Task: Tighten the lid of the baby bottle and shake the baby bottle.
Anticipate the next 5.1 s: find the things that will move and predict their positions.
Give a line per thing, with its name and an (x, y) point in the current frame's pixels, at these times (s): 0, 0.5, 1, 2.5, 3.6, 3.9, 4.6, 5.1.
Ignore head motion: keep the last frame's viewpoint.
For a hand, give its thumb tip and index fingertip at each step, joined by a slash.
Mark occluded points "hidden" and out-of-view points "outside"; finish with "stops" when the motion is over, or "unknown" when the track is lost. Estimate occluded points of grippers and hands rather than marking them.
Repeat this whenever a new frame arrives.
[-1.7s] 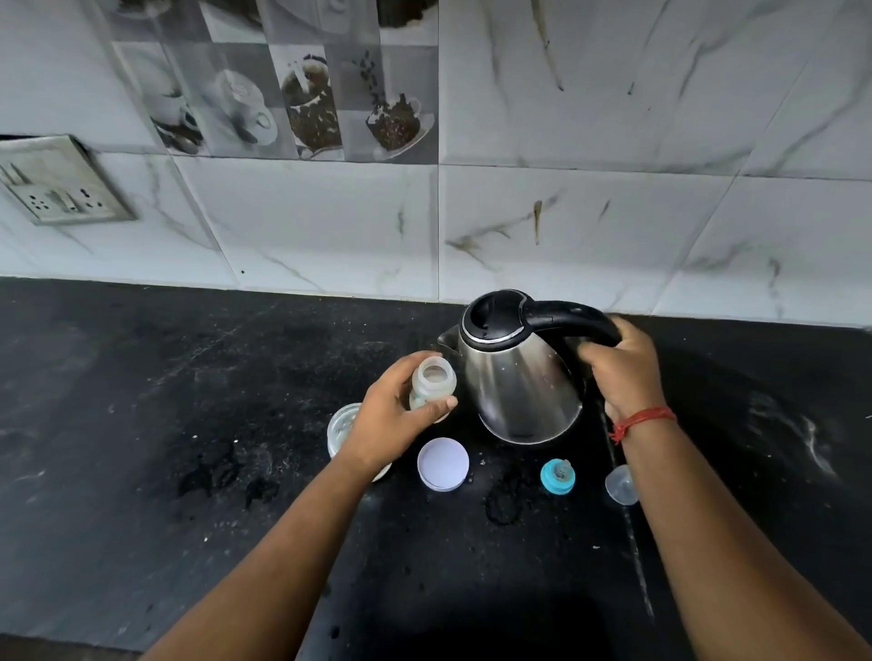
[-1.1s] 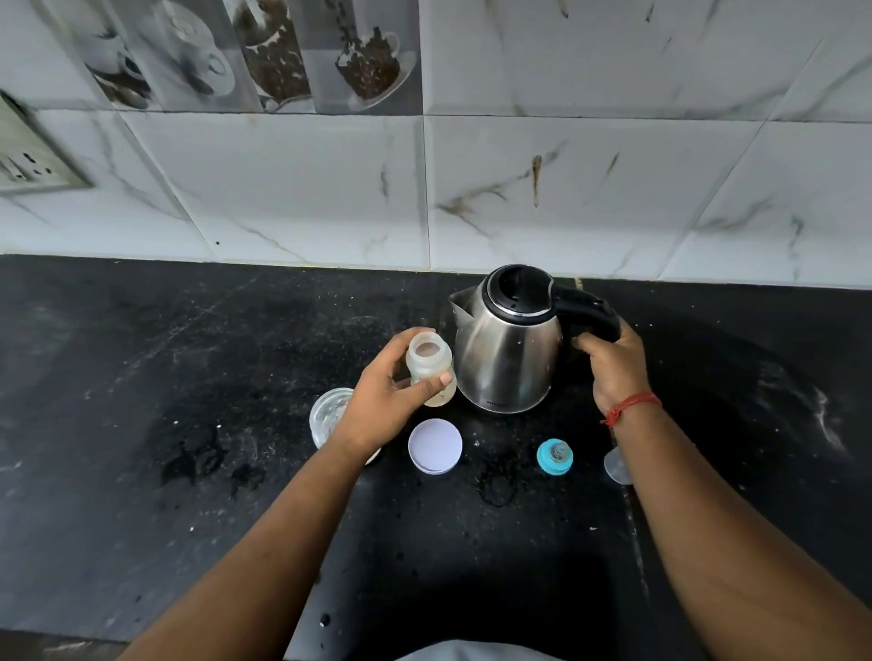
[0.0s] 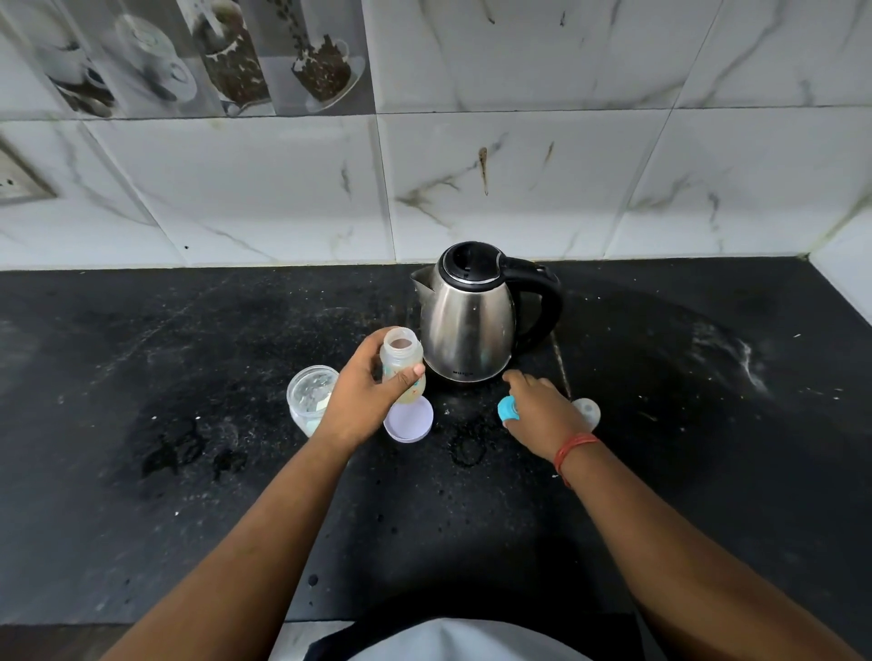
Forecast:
clear baby bottle: (402, 363) (414, 365) (412, 365) (420, 351) (425, 354) (425, 352) (438, 350) (440, 347)
blue bottle ring with nipple: (510, 409) (452, 323) (423, 336) (427, 312) (425, 312) (424, 308) (446, 290) (444, 281)
left hand: (421, 369)/(408, 334) (435, 377)/(421, 339) (435, 375)/(426, 333) (439, 345)/(431, 300) (444, 347)/(432, 301) (443, 346)/(432, 298) (458, 338)/(454, 305) (469, 355)/(467, 341)
right hand: (506, 417)/(506, 374) (439, 342)/(455, 284) (426, 359)/(409, 285) (396, 337)/(433, 271) (433, 335)/(429, 273) (416, 331)/(427, 270) (407, 305)/(412, 291) (410, 309)/(407, 302)

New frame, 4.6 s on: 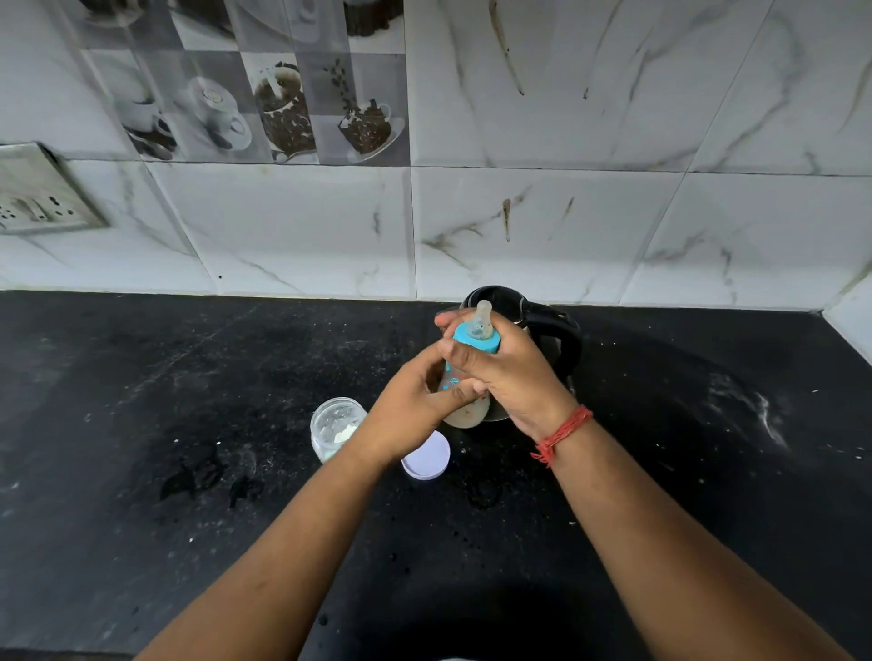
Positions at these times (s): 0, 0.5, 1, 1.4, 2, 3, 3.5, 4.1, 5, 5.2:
clear baby bottle: (466, 390) (469, 387) (472, 409) (465, 373) (456, 385) (444, 430) (452, 425) (456, 394) (524, 300) (528, 275)
blue bottle ring with nipple: (478, 334) (481, 327) (489, 344) (477, 326) (477, 350) (455, 405) (464, 401) (468, 374) (562, 249) (566, 220)
clear bottle cap: (604, 459) (604, 459) (604, 459) (604, 459) (604, 459) (589, 460) (513, 370) (489, 365) (590, 224) (596, 192)
left hand: (486, 379)/(483, 347) (497, 396)/(495, 383) (502, 427)/(508, 414) (487, 389)/(485, 377) (481, 390)/(459, 366) (474, 442)/(444, 423) (482, 441)/(452, 417) (473, 420)/(454, 395) (470, 293)/(435, 224) (459, 264)/(429, 189)
right hand: (440, 346)/(443, 333) (446, 350)/(443, 344) (457, 363)/(416, 354) (440, 348)/(440, 344) (440, 337)/(448, 350) (591, 462)/(590, 443) (507, 369)/(506, 339) (476, 369)/(471, 330) (530, 261)/(567, 202) (532, 234)/(571, 170)

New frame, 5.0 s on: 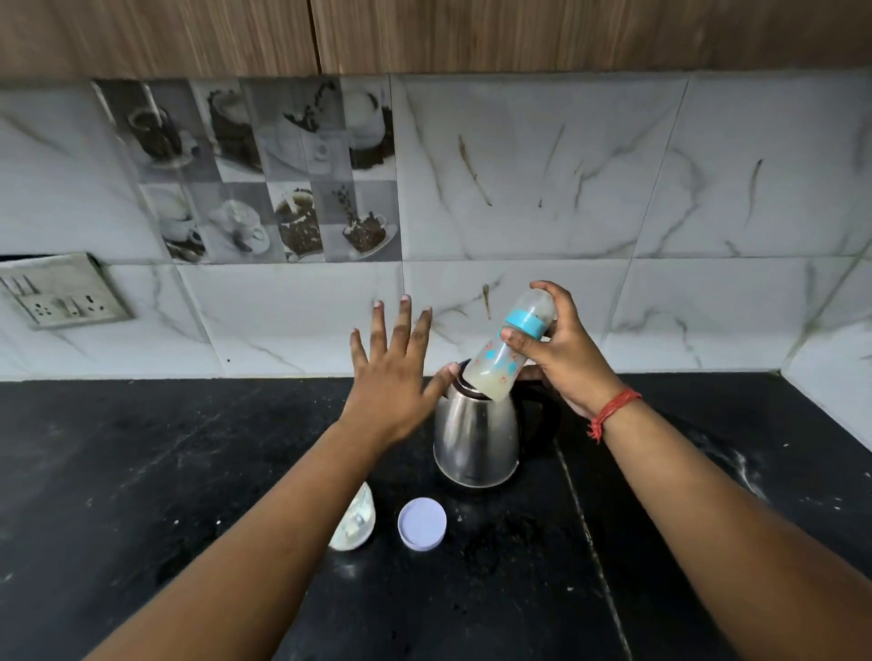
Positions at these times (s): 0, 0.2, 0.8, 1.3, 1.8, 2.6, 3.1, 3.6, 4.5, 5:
clear baby bottle: (499, 365) (500, 345) (515, 341) (525, 316) (528, 310) (531, 287) (524, 286) (518, 293) (513, 291) (504, 301)
blue bottle ring with nipple: (526, 323) (526, 300) (545, 296) (574, 291) (577, 285) (583, 271) (576, 262) (563, 264) (552, 255) (542, 265)
clear bottle cap: (538, 304) (539, 281) (563, 277) (602, 283) (605, 275) (608, 261) (601, 250) (584, 250) (572, 235) (561, 246)
left hand: (453, 362)/(423, 306) (443, 338)/(416, 280) (439, 320)/(409, 261) (437, 307)/(407, 250) (439, 303)/(409, 245) (435, 290)/(407, 237) stops
right hand: (501, 334)/(527, 287) (500, 312)/(526, 263) (522, 301)/(556, 252) (537, 296)/(573, 266) (548, 283)/(587, 259) (543, 269)/(577, 252) (541, 259)/(576, 240) (543, 254)/(581, 234) (538, 249)/(572, 221) (531, 254)/(570, 229)

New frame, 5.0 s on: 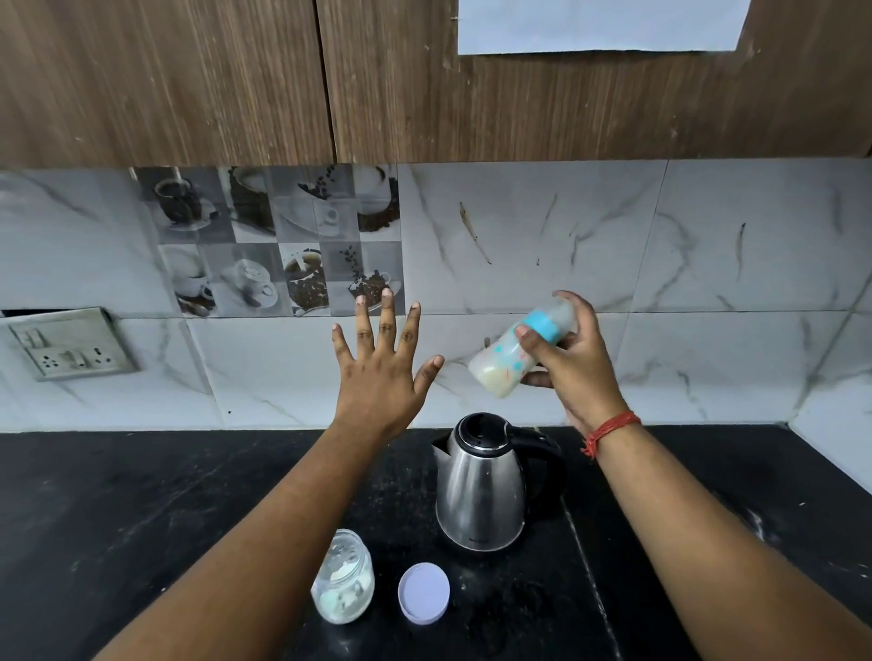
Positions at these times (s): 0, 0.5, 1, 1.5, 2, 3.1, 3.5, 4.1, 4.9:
clear baby bottle: (505, 361) (500, 355) (522, 328) (510, 341) (504, 356) (503, 362) (499, 355) (502, 351) (521, 324)
blue bottle ring with nipple: (541, 327) (539, 326) (571, 317) (551, 313) (540, 322) (532, 325) (527, 319) (535, 315) (567, 304)
clear bottle cap: (559, 313) (560, 315) (596, 312) (572, 303) (559, 310) (547, 307) (544, 302) (552, 300) (592, 297)
right hand: (530, 318)/(567, 292) (519, 324)/(553, 297) (531, 313)/(567, 296) (529, 307)/(559, 287) (530, 312)/(563, 289) (521, 318)/(549, 291) (516, 312)/(545, 284) (516, 313)/(544, 285) (530, 306)/(564, 284)

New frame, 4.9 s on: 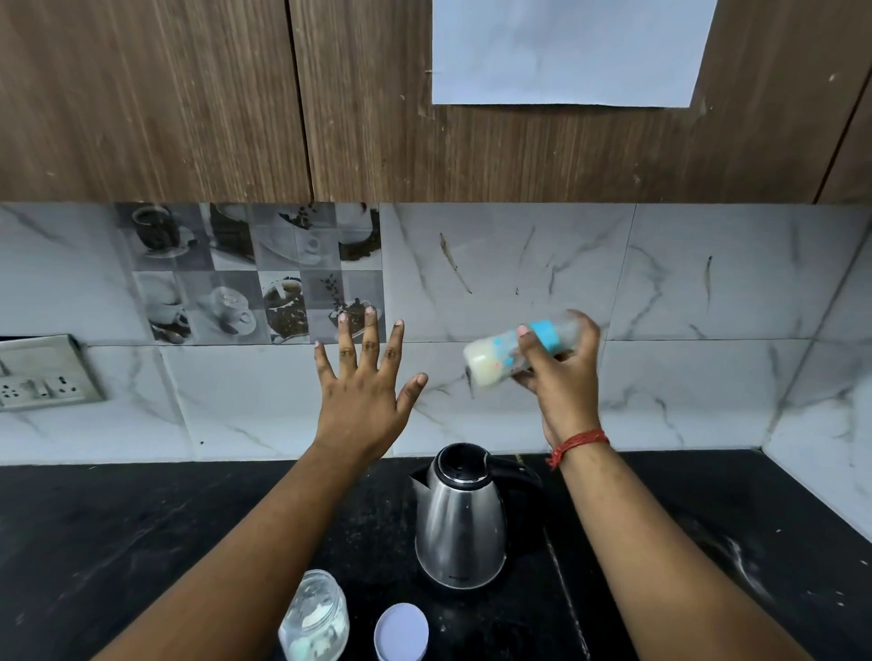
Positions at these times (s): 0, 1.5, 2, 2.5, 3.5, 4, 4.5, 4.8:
clear baby bottle: (499, 356) (508, 349) (495, 360) (507, 344) (508, 337) (486, 360) (483, 381) (489, 370)
blue bottle ring with nipple: (544, 337) (548, 321) (530, 328) (550, 320) (554, 319) (520, 325) (506, 340) (520, 337)
clear bottle cap: (567, 330) (569, 310) (550, 315) (573, 313) (576, 312) (539, 311) (520, 321) (538, 323)
right hand: (507, 338)/(540, 316) (529, 316)/(563, 293) (509, 326)/(540, 296) (520, 321)/(556, 294) (519, 319)/(553, 296) (496, 331)/(523, 298) (495, 336)/(521, 301) (501, 338)/(528, 308)

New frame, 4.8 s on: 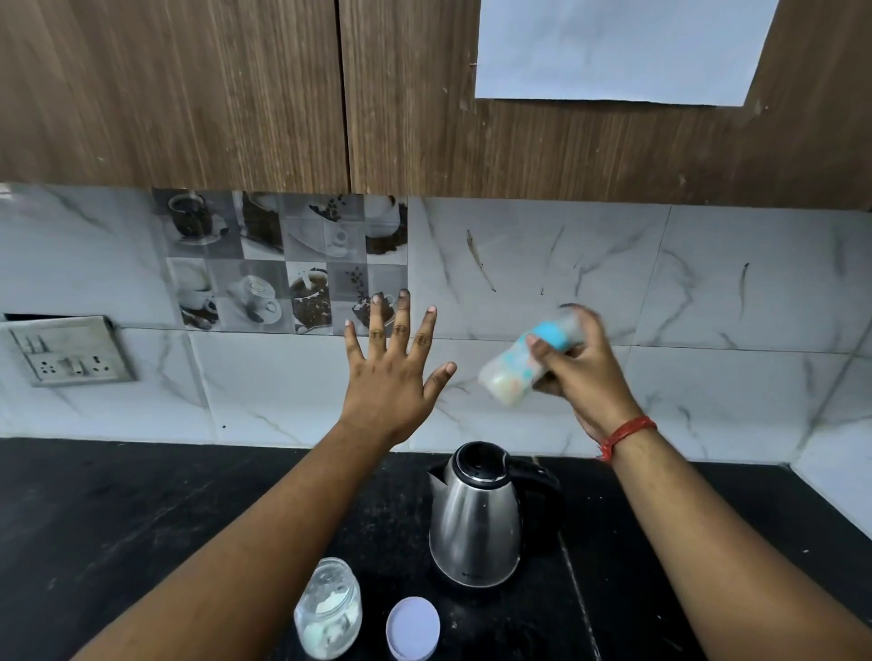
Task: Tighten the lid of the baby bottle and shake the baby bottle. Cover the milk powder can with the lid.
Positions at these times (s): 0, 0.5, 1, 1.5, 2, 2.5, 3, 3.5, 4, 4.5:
clear baby bottle: (514, 369) (520, 358) (503, 405) (513, 367) (503, 383) (502, 390) (514, 487) (517, 614) (514, 629) (514, 629)
blue bottle ring with nipple: (548, 338) (563, 335) (523, 360) (552, 335) (534, 341) (532, 346) (539, 446) (525, 591) (520, 610) (520, 610)
clear bottle cap: (567, 324) (585, 326) (532, 340) (572, 321) (549, 323) (547, 327) (552, 426) (528, 570) (523, 593) (523, 593)
left hand: (448, 360)/(425, 305) (446, 357)/(424, 302) (450, 358)/(428, 303) (449, 358)/(427, 303) (449, 354)/(425, 301) (449, 368)/(426, 313) (468, 474)/(446, 417) (469, 577)/(447, 518) (460, 566)/(437, 512) (349, 548)/(319, 499)
right hand: (529, 338)/(557, 309) (527, 342)/(556, 312) (507, 357)/(529, 317) (527, 341)/(556, 308) (513, 345)/(534, 309) (514, 350)/(534, 314) (518, 453)/(545, 404) (503, 611)/(526, 538) (494, 603)/(521, 536) (386, 627)/(396, 571)

